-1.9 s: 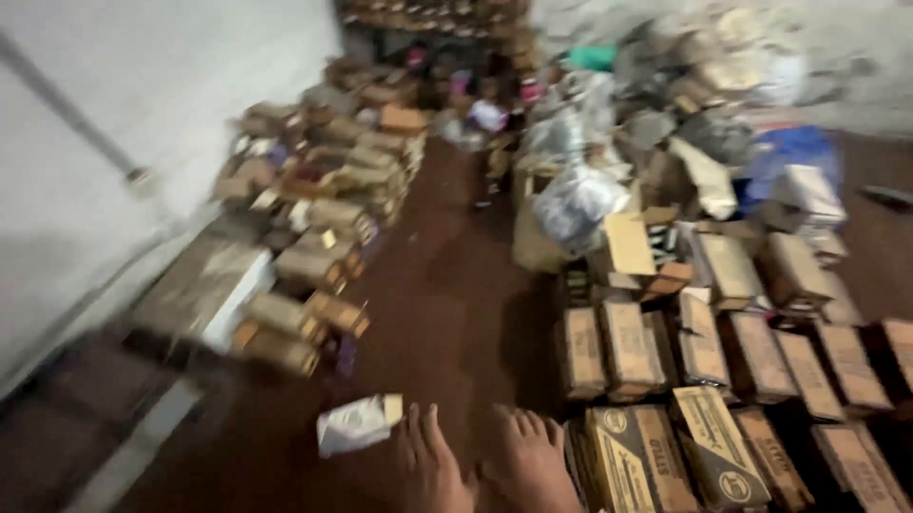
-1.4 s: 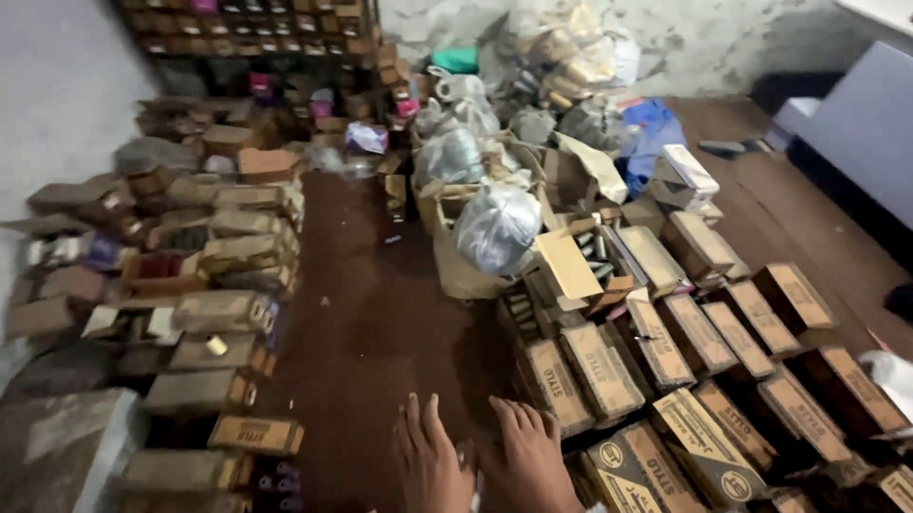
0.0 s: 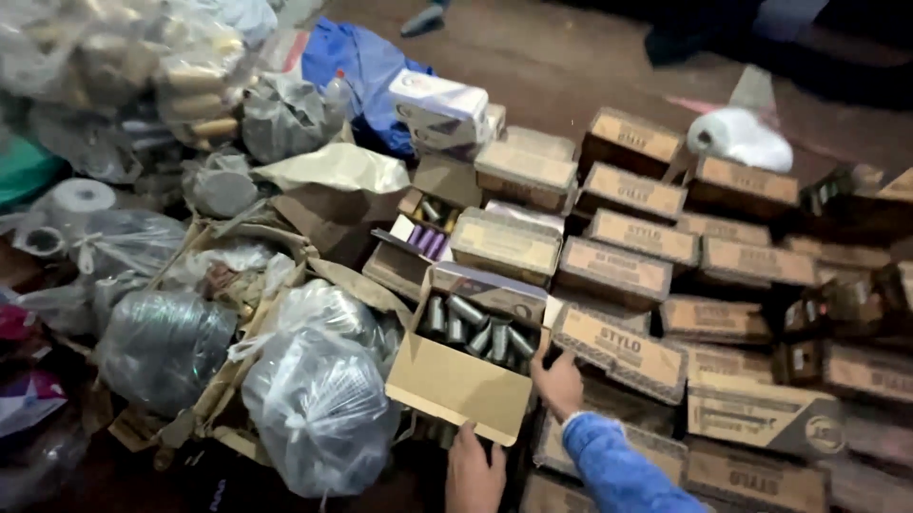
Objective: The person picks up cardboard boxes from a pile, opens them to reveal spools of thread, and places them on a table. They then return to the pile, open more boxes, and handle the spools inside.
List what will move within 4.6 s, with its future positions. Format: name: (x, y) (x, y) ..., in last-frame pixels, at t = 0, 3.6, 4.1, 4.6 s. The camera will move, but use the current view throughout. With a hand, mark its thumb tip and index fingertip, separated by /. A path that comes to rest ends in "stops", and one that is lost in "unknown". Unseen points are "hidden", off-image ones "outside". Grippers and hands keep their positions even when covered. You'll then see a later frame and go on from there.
cardboard box of grey thread spools: (474, 342) hidden outside outside
cardboard box of turquoise thread spools: hidden (476, 431) outside outside
right hand: (532, 359)/(558, 357) (548, 479)/(551, 487) outside outside

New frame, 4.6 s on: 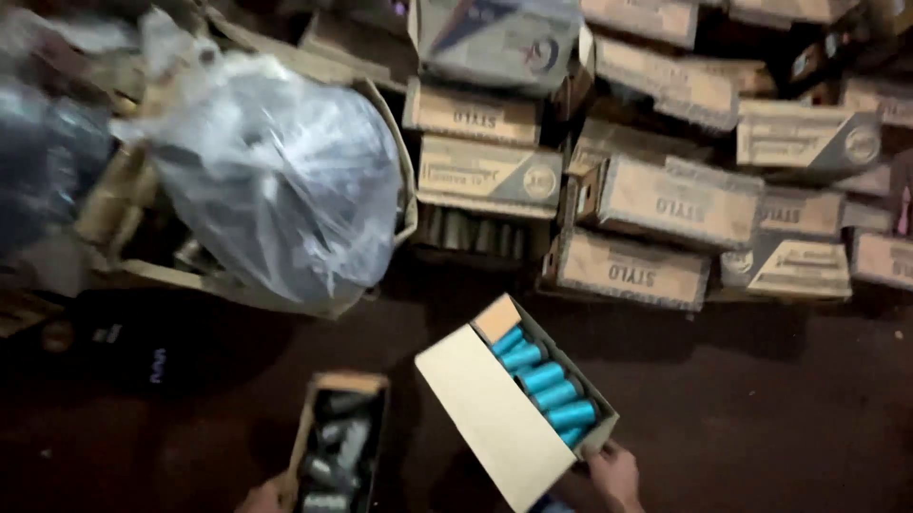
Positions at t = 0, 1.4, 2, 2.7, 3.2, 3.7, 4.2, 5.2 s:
cardboard box of grey thread spools: (340, 447) (385, 394) (385, 394) (404, 387) (448, 369) (452, 371) (446, 380) (422, 376)
cardboard box of turquoise thread spools: (528, 395) (463, 355) (514, 360) (518, 364) (553, 376) (553, 378) (558, 383) (569, 390)
left hand: (292, 494)/(296, 491) (428, 370)/(412, 349) (446, 385)/(446, 371) (428, 389)/(434, 379) (468, 385)/(468, 376) (435, 397)/(439, 393) (430, 401)/(428, 374) (384, 387)/(393, 390)
right hand: (585, 441)/(585, 441) (500, 359)/(504, 367) (546, 380)/(551, 396) (537, 401)/(543, 401) (578, 416)/(578, 430) (555, 394)/(562, 383) (533, 421)/(553, 389) (548, 415)/(537, 386)

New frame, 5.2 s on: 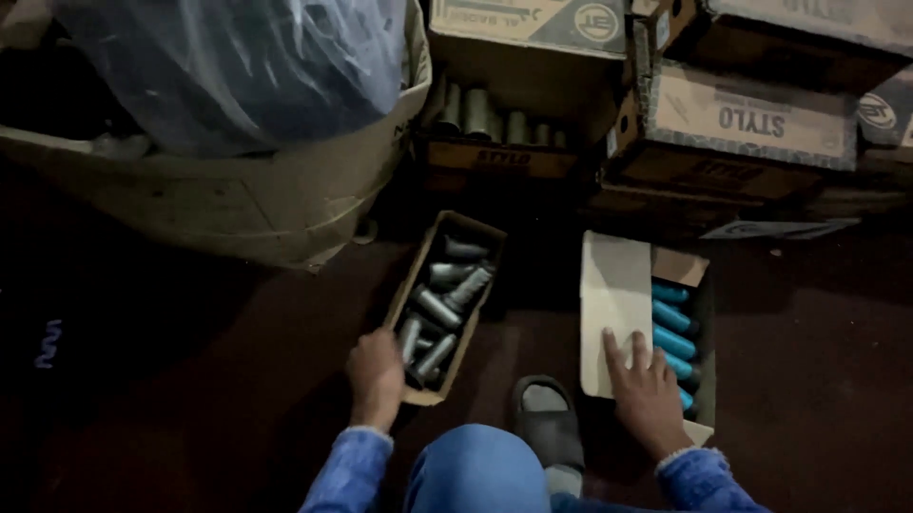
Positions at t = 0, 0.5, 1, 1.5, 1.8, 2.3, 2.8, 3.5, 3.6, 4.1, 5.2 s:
cardboard box of grey thread spools: (442, 309) (424, 332) (412, 318) (415, 330) (403, 339) (425, 337) (417, 337) (400, 335) stops
grey thread spool: (469, 288) (447, 305) (532, 280) (525, 296) stops
grey thread spool: (465, 249) (465, 249) (465, 249) (465, 249) (424, 257) (527, 258) stops
grey thread spool: (449, 274) (449, 274) (449, 274) (449, 274) (449, 274) (449, 274) (422, 294) (476, 274) stops
grey thread spool: (437, 308) (437, 308) (437, 308) (437, 308) (437, 308) (437, 308) (437, 308) (437, 308) (405, 327) (483, 299) hidden
grey thread spool: (408, 341) (408, 341) (408, 341) (408, 341) (408, 341) (408, 341) (408, 341) (408, 341) (408, 341) (408, 341) (448, 317)
left hand: (383, 350)/(395, 357) (385, 365)/(356, 374) (365, 373)/(365, 380) (376, 366)/(373, 365) (357, 380)/(347, 375) (385, 378)/(374, 372) (379, 377)/(371, 368) stops
right hand: (624, 380)/(606, 334) (463, 305)/(452, 278) (534, 295)/(534, 270) (450, 277)/(448, 266) (432, 298)/(431, 265) (526, 262)/(535, 245) (443, 307)/(433, 286) (463, 280)/(461, 260) (423, 316)/(420, 300) (476, 311)/(485, 291) (459, 335)/(463, 313)

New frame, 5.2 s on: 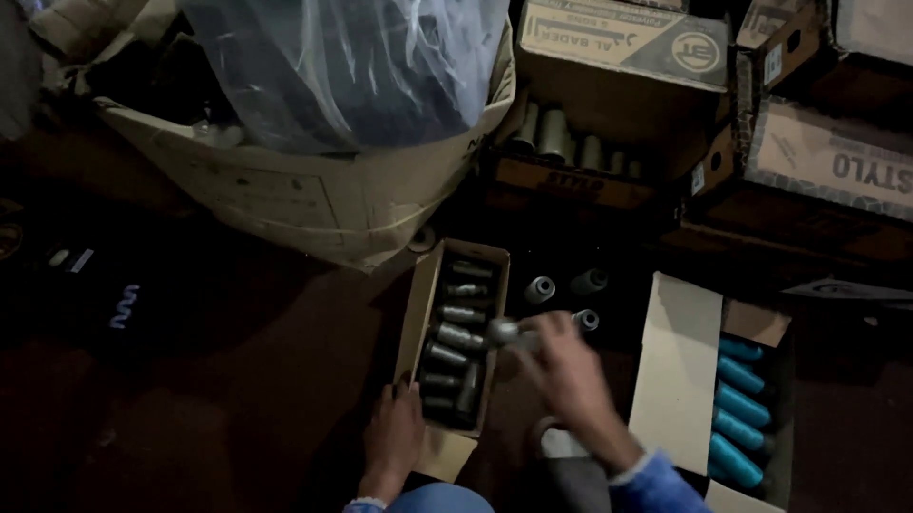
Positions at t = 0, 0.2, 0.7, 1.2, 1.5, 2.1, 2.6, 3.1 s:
cardboard box of grey thread spools: (455, 345) (456, 345) (436, 351) (443, 357) (443, 354) (450, 333) (452, 332) (462, 334)
grey thread spool: (511, 336) (541, 351) (522, 358) (519, 341) stops
grey thread spool: (468, 390) (468, 390) (468, 390) (457, 391) (453, 366) (519, 224) (513, 237) (526, 240)
left hand: (416, 387)/(412, 380) (415, 385)/(413, 383) (402, 401)/(406, 410) (412, 401)/(406, 397) (414, 372)/(407, 380) (417, 345)/(418, 357) (409, 359)/(421, 369) (426, 356)/(431, 370)
right hand: (513, 356)/(519, 333) (545, 376)/(543, 349) (526, 378)/(521, 346) (463, 389)/(461, 389) (459, 385)/(440, 365) (533, 233)/(526, 211) (526, 251)/(523, 229) (735, 363)/(712, 328)

